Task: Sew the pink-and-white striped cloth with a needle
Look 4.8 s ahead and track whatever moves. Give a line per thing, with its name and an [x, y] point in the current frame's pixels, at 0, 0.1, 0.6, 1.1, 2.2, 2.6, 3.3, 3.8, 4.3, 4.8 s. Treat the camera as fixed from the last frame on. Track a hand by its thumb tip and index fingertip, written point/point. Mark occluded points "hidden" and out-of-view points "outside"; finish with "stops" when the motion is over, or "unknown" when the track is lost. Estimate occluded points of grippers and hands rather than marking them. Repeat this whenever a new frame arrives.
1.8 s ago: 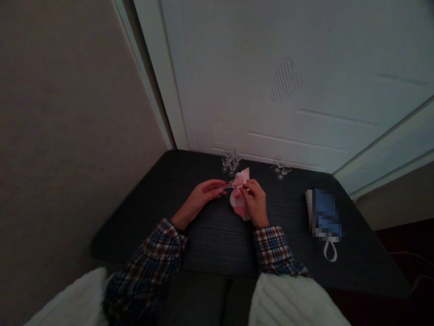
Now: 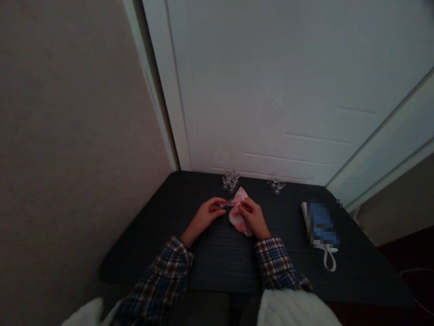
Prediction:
pink-and-white striped cloth: [239, 212] [239, 212] [239, 213] [243, 211] [239, 216] [238, 215] [235, 218] [233, 220] [234, 217] [235, 217]
left hand: [226, 212]/[227, 203] [225, 209]/[226, 200] [222, 203]/[226, 201] [222, 206]/[226, 199] [226, 212]/[229, 202] [225, 209]/[228, 201] [224, 207]/[227, 197] [223, 205]/[222, 214] [223, 205]/[226, 203] [224, 207]/[227, 202]
right hand: [239, 207]/[237, 206] [240, 206]/[238, 206] [241, 205]/[238, 206] [246, 202]/[244, 201] [240, 208]/[235, 206] [238, 207]/[234, 207] [236, 210]/[231, 215] [234, 214]/[231, 218] [235, 211]/[231, 217] [236, 209]/[234, 216]

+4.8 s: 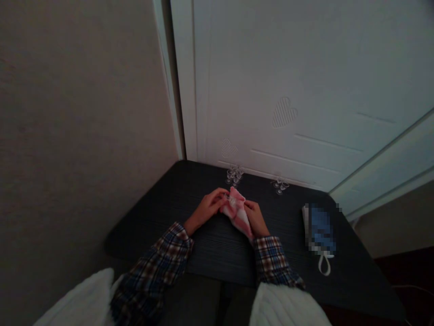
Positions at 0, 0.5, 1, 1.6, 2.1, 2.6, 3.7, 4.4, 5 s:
left hand: [227, 200]/[229, 195] [224, 197]/[222, 207] [225, 199]/[226, 202] [225, 198]/[231, 190] [223, 196]/[226, 201] [227, 200]/[229, 197] [223, 196]/[218, 211] [226, 198]/[229, 198] [225, 199]/[224, 205]

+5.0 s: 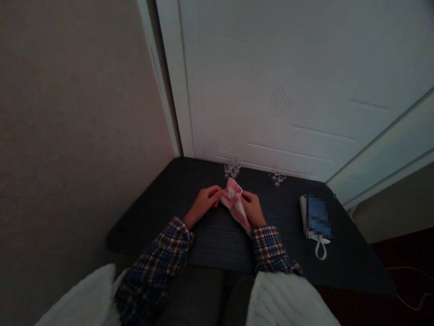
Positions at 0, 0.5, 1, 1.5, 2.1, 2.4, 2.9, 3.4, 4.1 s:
pink-and-white striped cloth: [235, 203] [236, 204] [232, 207] [234, 205] [236, 207] [235, 208] [235, 207] [232, 208] [227, 210]
left hand: [223, 193]/[222, 199] [226, 196]/[228, 190] [223, 193]/[225, 188] [222, 190]/[220, 188] [227, 196]/[224, 194] [228, 198]/[226, 196] [225, 194]/[225, 191] [225, 194]/[225, 193] [223, 193]/[226, 189]

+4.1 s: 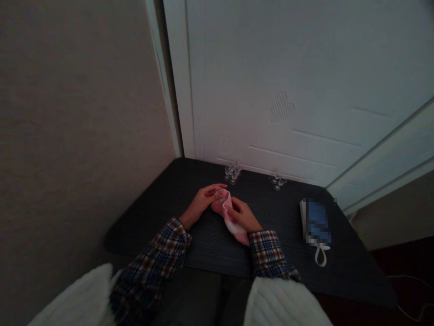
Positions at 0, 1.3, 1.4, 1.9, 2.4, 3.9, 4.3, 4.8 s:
pink-and-white striped cloth: [227, 212] [232, 218] [232, 219] [231, 217] [233, 220] [233, 219] [234, 218] [232, 211]
small clear stemmed glass: hidden [222, 195] [222, 196] [222, 193] [231, 201] [231, 200] [234, 202] [234, 198]
left hand: [224, 195]/[226, 191] [229, 204]/[231, 194] [228, 204]/[230, 196] [227, 200]/[228, 194] [231, 207]/[235, 203] [230, 203]/[230, 202] [231, 204]/[231, 200] [226, 196]/[225, 189]
right hand: [227, 207]/[225, 207] [228, 206]/[230, 201] [227, 207]/[230, 201] [232, 201]/[234, 192] [234, 199]/[235, 195] [235, 200]/[235, 197] [240, 198]/[238, 191] [239, 198]/[239, 190]

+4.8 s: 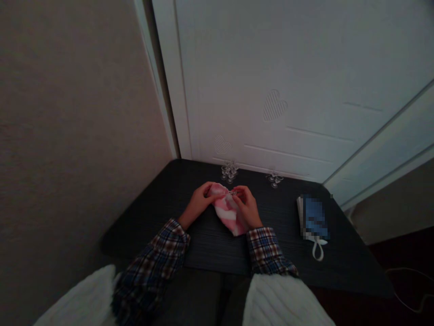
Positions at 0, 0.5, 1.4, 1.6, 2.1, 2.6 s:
left hand: [222, 195]/[221, 188] [215, 189]/[218, 192] [218, 196]/[216, 190] stops
right hand: [235, 197]/[235, 189] [236, 197]/[235, 190] [235, 196]/[232, 195] [234, 197]/[231, 192] [235, 196]/[231, 200] [233, 197]/[231, 191]

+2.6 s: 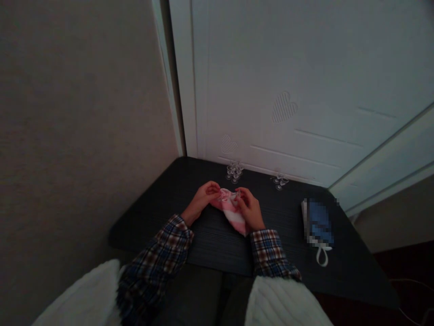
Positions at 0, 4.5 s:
right hand: [238, 197]/[236, 191] [248, 190]/[244, 180]

